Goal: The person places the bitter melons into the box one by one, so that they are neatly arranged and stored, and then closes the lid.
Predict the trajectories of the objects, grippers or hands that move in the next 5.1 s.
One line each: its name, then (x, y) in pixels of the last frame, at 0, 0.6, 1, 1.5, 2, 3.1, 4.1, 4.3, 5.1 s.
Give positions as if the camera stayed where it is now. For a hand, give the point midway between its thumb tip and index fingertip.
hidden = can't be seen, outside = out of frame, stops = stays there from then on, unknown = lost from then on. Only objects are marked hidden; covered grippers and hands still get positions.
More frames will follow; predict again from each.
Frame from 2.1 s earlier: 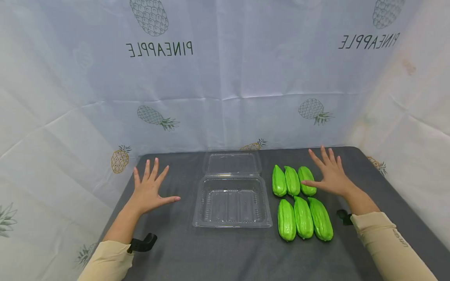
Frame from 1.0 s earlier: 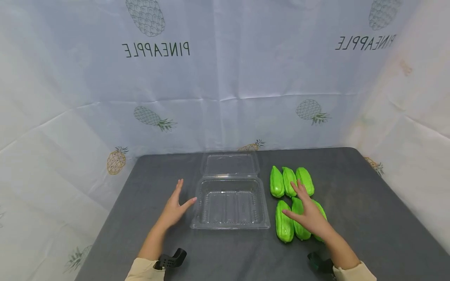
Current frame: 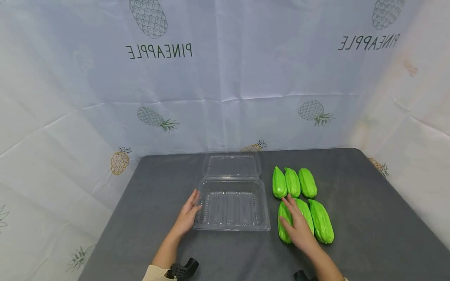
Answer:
green bitter melon: (285, 223) (283, 222) (281, 222) (280, 221) (279, 221) (276, 196) (231, 190) (223, 193) (209, 199)
right hand: (282, 209) (277, 214) (277, 215) (276, 216) (275, 216) (277, 186) (232, 180) (223, 183) (207, 189)

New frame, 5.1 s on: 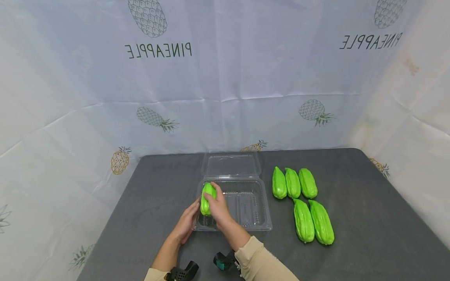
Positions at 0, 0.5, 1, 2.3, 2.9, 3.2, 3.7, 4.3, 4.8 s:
green bitter melon: (208, 199) (207, 204) (209, 209) stops
right hand: (207, 189) (204, 194) (203, 199) (208, 196) (225, 191) (244, 191) (272, 193) (296, 199) (299, 205)

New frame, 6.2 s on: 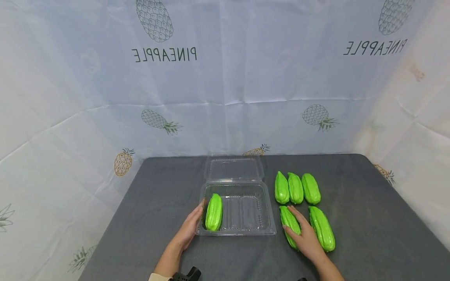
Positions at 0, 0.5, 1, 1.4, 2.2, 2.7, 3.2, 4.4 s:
green bitter melon: (291, 226) (291, 226) (296, 223) (295, 214) (277, 200) (255, 198) (239, 199) (226, 210)
right hand: (286, 217) (287, 217) (295, 213) (295, 202) (277, 188) (256, 187) (238, 189) (223, 199)

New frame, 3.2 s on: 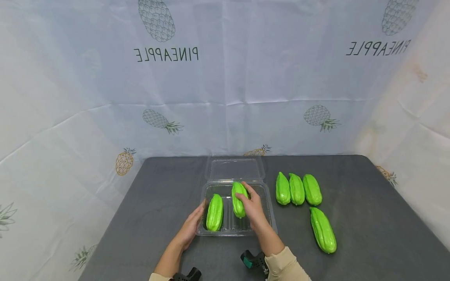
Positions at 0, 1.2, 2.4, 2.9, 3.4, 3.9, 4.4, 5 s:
green bitter melon: (240, 200) (227, 211) stops
right hand: (239, 189) (223, 200) (224, 202) (225, 199) (246, 198) (275, 197) (298, 203) (316, 211)

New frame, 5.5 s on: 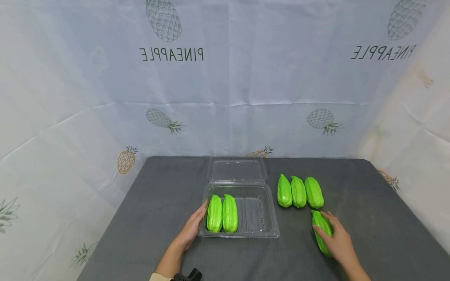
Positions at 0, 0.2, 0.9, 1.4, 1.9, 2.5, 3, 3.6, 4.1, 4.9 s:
green bitter melon: (323, 233) (322, 232) (322, 232) (325, 231) (324, 225) (304, 214) (281, 202) (261, 197) (252, 200) (246, 204)
right hand: (320, 221) (320, 222) (321, 224) (326, 222) (329, 214) (309, 203) (284, 191) (263, 187) (253, 190) (246, 195)

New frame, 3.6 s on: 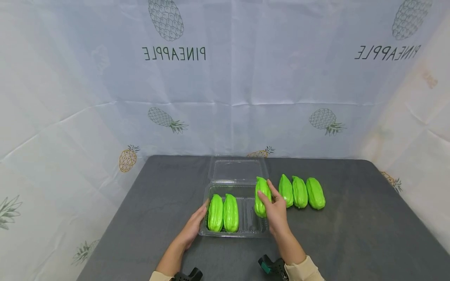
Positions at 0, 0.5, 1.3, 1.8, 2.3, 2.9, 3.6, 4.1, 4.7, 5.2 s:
green bitter melon: (262, 197) (253, 200) (247, 204) (246, 211) stops
right hand: (264, 187) (254, 190) (247, 195) (246, 202) (243, 204) (245, 200) (264, 186) (276, 180) stops

